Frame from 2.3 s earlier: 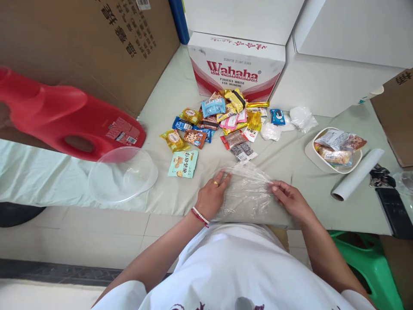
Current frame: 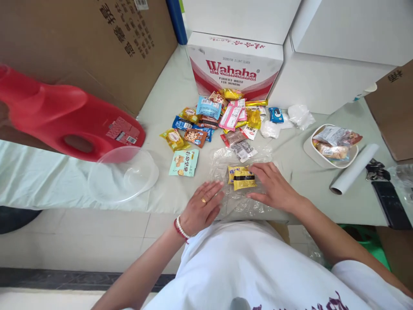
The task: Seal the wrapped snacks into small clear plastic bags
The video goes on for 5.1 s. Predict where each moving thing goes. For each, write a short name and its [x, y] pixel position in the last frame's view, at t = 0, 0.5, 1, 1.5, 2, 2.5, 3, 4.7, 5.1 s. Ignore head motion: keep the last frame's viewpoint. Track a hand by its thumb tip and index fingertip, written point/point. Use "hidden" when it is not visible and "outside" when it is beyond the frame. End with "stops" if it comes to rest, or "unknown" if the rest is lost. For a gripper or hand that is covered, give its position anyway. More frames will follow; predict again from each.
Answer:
clear plastic bag: [245, 183] [243, 173] [241, 170] [244, 169] [237, 173] [249, 171] [251, 174] [346, 148] [344, 144]
yellow and black snack packets: [242, 177] [242, 177] [242, 177] [242, 174] [236, 174] [239, 172] [242, 172] [346, 148] [343, 144]
left hand: [218, 205]/[227, 192] [214, 183]/[214, 187] [219, 167]/[215, 174] [231, 187]/[243, 183] [230, 172]/[219, 162] [238, 171]/[238, 175] [244, 184]/[247, 171] [234, 180]/[232, 178] [235, 182]/[234, 180]
right hand: [248, 197]/[246, 173] [270, 188]/[265, 191] [237, 150]/[239, 138] [239, 147]/[238, 149] [241, 180]/[233, 181] [242, 184]/[233, 186] [267, 173]/[266, 173] [359, 141]/[357, 138] [365, 138]/[358, 138]

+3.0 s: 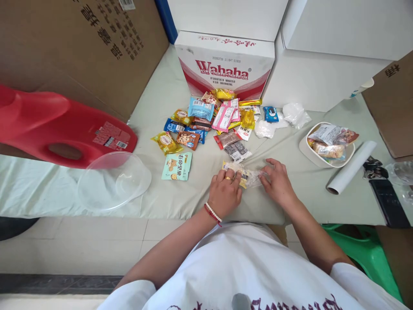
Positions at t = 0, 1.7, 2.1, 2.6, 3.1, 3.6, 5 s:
clear plastic bag: [245, 176] [343, 146] [340, 142] [338, 134] [342, 140] stops
yellow and black snack packets: [236, 174] [343, 146] [340, 142] [338, 134] [343, 139] stops
wad of folded plastic bags: [264, 129] [264, 129] [264, 129] [264, 129] [264, 127] [251, 156] [268, 158]
left hand: [238, 187]/[241, 173] [227, 183]/[226, 180] [228, 185]/[228, 183] [227, 189]/[229, 186] [205, 195]/[208, 195] [250, 169]/[245, 161] [252, 182]/[249, 185]
right hand: [261, 175]/[260, 174] [355, 138]/[354, 135] [361, 135]/[355, 135] [325, 135]/[346, 129] [269, 135]/[267, 133] [253, 164]/[254, 168] [264, 177]/[263, 176]

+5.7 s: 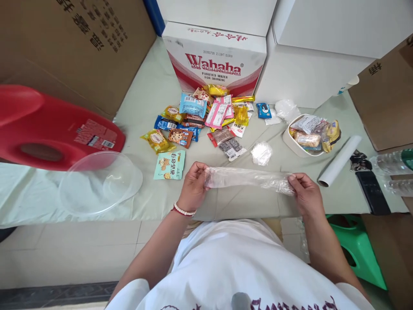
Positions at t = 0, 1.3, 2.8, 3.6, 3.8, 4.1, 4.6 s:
clear plastic bag: [248, 180] [254, 197] [225, 176] [226, 183] [226, 186] [230, 184] [225, 180]
left hand: [211, 169]/[207, 171] [227, 178]/[226, 180] [208, 185]/[204, 172] [209, 165]/[217, 162] [199, 167]/[208, 164] [208, 172]/[219, 167] unknown
right hand: [288, 177]/[290, 178] [246, 204]/[244, 205] [234, 174]/[238, 175] [240, 175]/[241, 175] [257, 176]/[257, 176] [246, 178]/[243, 168] [263, 162]/[265, 161]

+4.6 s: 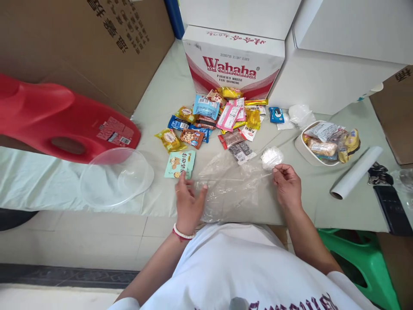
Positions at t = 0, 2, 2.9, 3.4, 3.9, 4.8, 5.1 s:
pink snack packets: [230, 115] hidden [265, 170] [240, 190] [246, 187] [244, 181] [244, 182]
clear plastic bag: [234, 183] [247, 190] [247, 190] [247, 190] [244, 188] [240, 179] [245, 180]

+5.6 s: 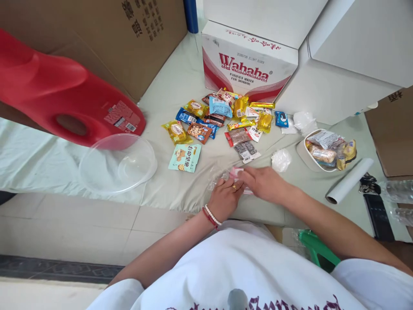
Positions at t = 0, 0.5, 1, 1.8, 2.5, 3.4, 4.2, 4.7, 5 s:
pink snack packets: [240, 179] [245, 179] [250, 177] [249, 179] [250, 180] [254, 175] [328, 148] [336, 150] [340, 153]
clear plastic bag: [240, 180] [249, 181] [257, 179] [261, 181] [254, 180] [254, 175] [328, 149] [335, 150] [339, 153]
left hand: [238, 190]/[245, 187] [217, 182]/[213, 176] [247, 186]/[251, 183] [249, 187]/[255, 176] [246, 191]/[255, 184] [243, 179]/[243, 184] [329, 147]/[337, 141] [341, 147]/[347, 141] [343, 151]/[349, 147]
right hand: [245, 178]/[240, 176] [240, 195]/[228, 189] [253, 197]/[245, 190] [280, 180]/[276, 182] [269, 181]/[267, 180] [242, 188]/[245, 174] [346, 142]/[337, 137] [315, 169]/[317, 163] [322, 170]/[317, 170]

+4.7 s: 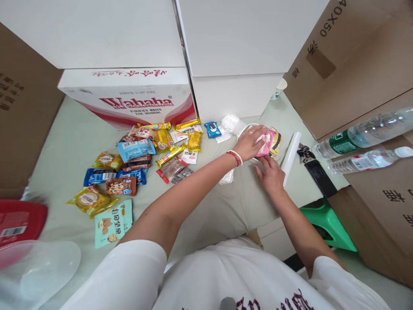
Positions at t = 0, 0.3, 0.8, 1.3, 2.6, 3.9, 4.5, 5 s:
pink snack packets: [265, 142] [268, 143] [280, 137] [280, 98] stops
clear plastic bag: [265, 142] [268, 143] [280, 137] [280, 98] stops
white bowl of snacks: [257, 146] [260, 147] [275, 143] [281, 107] [254, 124] stops
wad of folded plastic bags: [227, 177] [227, 177] [227, 177] [227, 177] [222, 170] [200, 182] stops
small folded clear plastic bag: hidden hidden hidden hidden hidden [180, 213] [186, 206] [194, 201]
small folded clear plastic bag: hidden hidden hidden hidden hidden [223, 188] [207, 176] [207, 176]
left hand: [263, 141]/[268, 132] [265, 144]/[270, 137] [275, 140]/[277, 124] [183, 199]/[187, 190] [163, 246]/[170, 242] [176, 217]/[181, 221] [176, 216]/[181, 220] [190, 221]/[191, 206]
right hand: [256, 166]/[257, 159] [263, 163]/[261, 163] [274, 155]/[273, 155] [280, 114]/[281, 118] [229, 173]/[229, 173] [226, 184]/[230, 185] [189, 203]/[198, 202] [207, 204]/[213, 202]

